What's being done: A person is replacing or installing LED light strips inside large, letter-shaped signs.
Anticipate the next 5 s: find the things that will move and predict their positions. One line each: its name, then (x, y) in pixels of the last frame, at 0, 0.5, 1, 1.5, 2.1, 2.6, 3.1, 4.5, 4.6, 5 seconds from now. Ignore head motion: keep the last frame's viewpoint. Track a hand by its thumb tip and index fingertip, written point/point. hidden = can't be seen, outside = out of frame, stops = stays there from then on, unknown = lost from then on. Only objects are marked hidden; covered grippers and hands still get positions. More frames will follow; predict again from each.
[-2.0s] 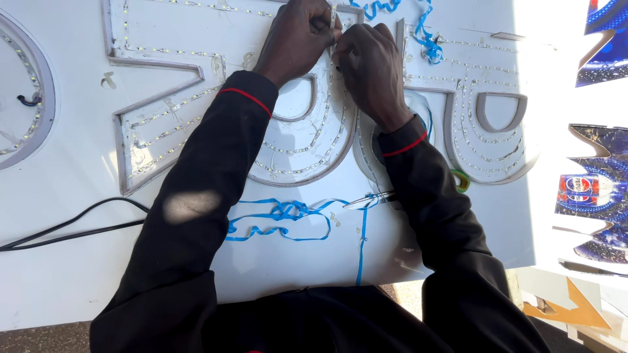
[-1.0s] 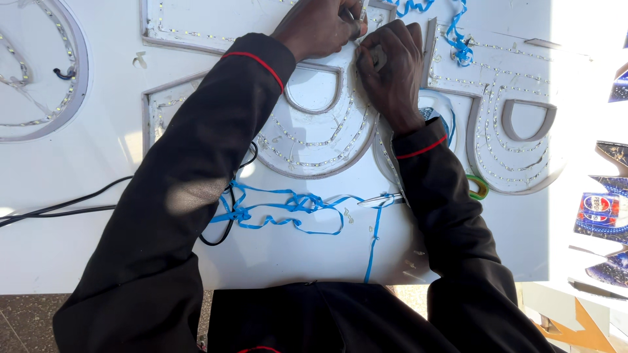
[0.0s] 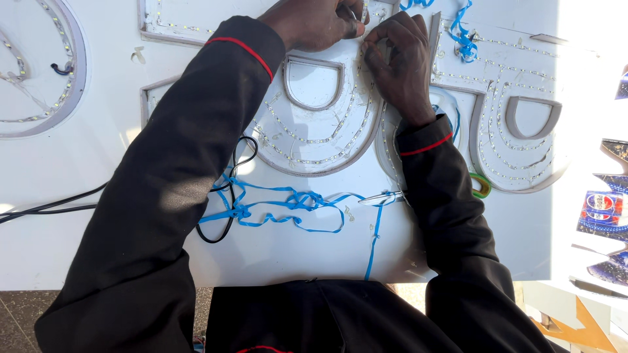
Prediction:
white LED strip: (364, 24) (366, 37) (361, 45) (357, 49) (356, 52) (367, 51) (368, 42) (267, 104) (269, 108) (273, 87)
left hand: (363, 31)/(358, 24) (376, 14)/(359, 20) (325, 15)/(337, 20) (352, 11)/(335, 20) (347, 16)/(334, 20) (323, 58)/(326, 24) (233, 77)/(250, 74) (244, 81)/(252, 83) (240, 78)/(250, 87) (246, 83)/(249, 83)
right hand: (368, 47)/(370, 48) (368, 48)/(370, 48) (364, 50)/(370, 47) (351, 55)/(372, 42) (358, 61)/(361, 56) (358, 76)/(371, 71) (360, 85)/(363, 78) (282, 140)/(290, 120) (288, 131)/(291, 123) (305, 92)/(291, 88)

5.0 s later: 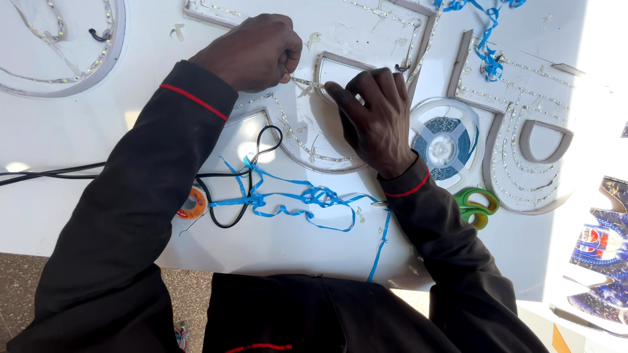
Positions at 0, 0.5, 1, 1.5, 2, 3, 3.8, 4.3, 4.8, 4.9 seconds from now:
white LED strip: (308, 83) (305, 91) (305, 85) (307, 82) (307, 79) (310, 84) (308, 89) (323, 84) (318, 77) (315, 77)
left hand: (277, 76)/(282, 77) (297, 75)/(291, 55) (286, 70)/(290, 69) (295, 73)/(298, 79) (289, 69)/(297, 75) (314, 78)/(299, 74) (295, 73)/(298, 74) (298, 96)/(308, 91) (296, 104)/(300, 110) (300, 119)/(302, 122)
right hand: (343, 92)/(330, 86) (321, 117)/(317, 101) (317, 117)/(311, 91) (311, 114)/(310, 88) (310, 112)/(309, 83) (312, 113)/(310, 87) (323, 119)/(312, 99) (338, 89)/(331, 75) (334, 88)/(326, 76) (331, 93)/(322, 82)

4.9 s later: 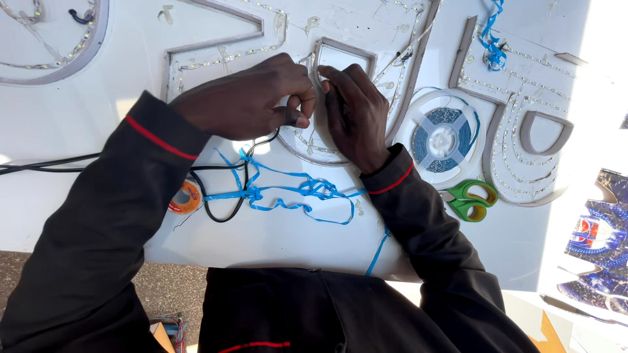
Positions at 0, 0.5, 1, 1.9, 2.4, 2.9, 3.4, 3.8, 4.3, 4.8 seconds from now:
white LED strip: (314, 67) (304, 82) (306, 84) (331, 110) (328, 111) (328, 114) (329, 114) (337, 113) (340, 112) (352, 112)
left hand: (298, 110)/(300, 114) (308, 57)/(291, 61) (297, 66)/(303, 54) (318, 145)/(319, 100) (311, 139)/(316, 101) (322, 152)/(313, 102) (320, 149)/(315, 97) (332, 163)/(329, 108) (342, 159)/(323, 105) (354, 162)/(335, 112)
right hand: (331, 84)/(321, 71) (315, 112)/(311, 99) (323, 112)/(315, 98) (363, 117)/(344, 111) (355, 134)/(340, 119) (359, 137)/(342, 123) (360, 134)/(341, 123) (360, 128)/(346, 115) (361, 116)/(352, 112) (379, 116)/(364, 111)

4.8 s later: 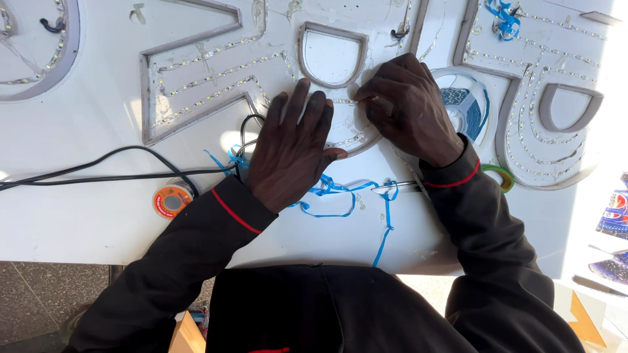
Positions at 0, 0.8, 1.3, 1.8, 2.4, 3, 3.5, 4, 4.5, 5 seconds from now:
white LED strip: (344, 101) (360, 88) (364, 82) (378, 66) (375, 68) (377, 54) (366, 76) (374, 51) stops
left hand: (350, 155)/(325, 103) (377, 152)/(347, 98) (375, 134)/(354, 89) (377, 130)/(365, 80) (378, 129)/(358, 86) (388, 115)/(364, 86) (370, 26)/outside (390, 28)/(381, 15) (381, 13)/(383, 10) (375, 3)/(382, 2)
right hand: (374, 103)/(357, 99) (373, 81)/(375, 76) (377, 73)/(375, 74) (401, 28)/(395, 41) (391, 45)/(391, 53) (379, 40)/(385, 39) unknown

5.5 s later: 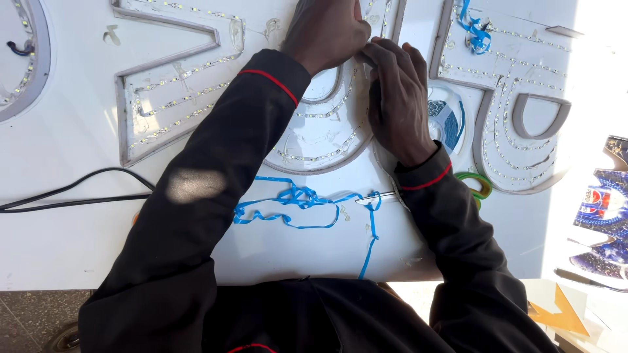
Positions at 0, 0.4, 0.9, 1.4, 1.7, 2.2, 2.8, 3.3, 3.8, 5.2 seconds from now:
white LED strip: (354, 65) (354, 45) (352, 34) (351, 36) (351, 37) (347, 36) (346, 43) (346, 46) (351, 41) (348, 36)
left hand: (354, 31)/(351, 30) (352, 19)/(333, 22) (346, 16)/(356, 18) (353, 13)/(346, 17) (345, 25)/(334, 24) (342, 12)/(333, 15) (339, 29)/(315, 25) (345, 32)/(322, 26) (342, 29)/(314, 27) (296, 4)/(318, 22)
right hand: (379, 70)/(364, 51) (351, 46)/(362, 42) (359, 42)/(359, 38) (361, 43)/(360, 45) (352, 45)/(366, 46) (361, 47)/(359, 28) (355, 43)/(352, 43) (352, 61)/(356, 37) (365, 46)/(357, 40) (369, 55)/(359, 57)

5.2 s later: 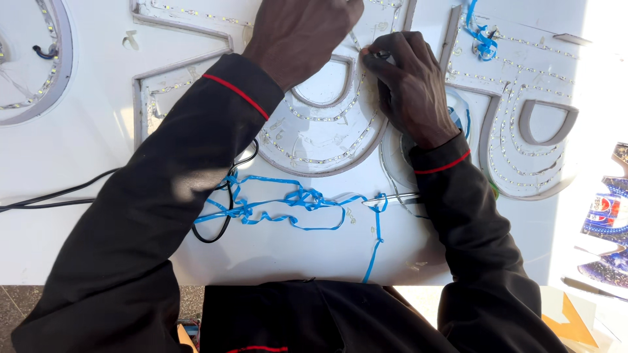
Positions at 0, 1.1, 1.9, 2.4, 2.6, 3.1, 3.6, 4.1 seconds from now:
white LED strip: (355, 41) (335, 45) (281, 28) (279, 24) (282, 21) (272, 31) (302, 33) (290, 38)
left hand: (306, 10)/(326, 27) (295, 34)/(266, 38) (249, 8)/(247, 28) (247, 13)/(256, 17) (240, 14)/(266, 3) (255, 9)/(253, 7) (258, 27)/(263, 27) (265, 45)/(271, 50)
right hand: (376, 60)/(366, 61) (377, 63)/(366, 59) (306, 36)/(296, 42) (292, 27)/(283, 24) (292, 34)/(290, 15) (297, 28)/(291, 39) outside (334, 39)/(285, 35)

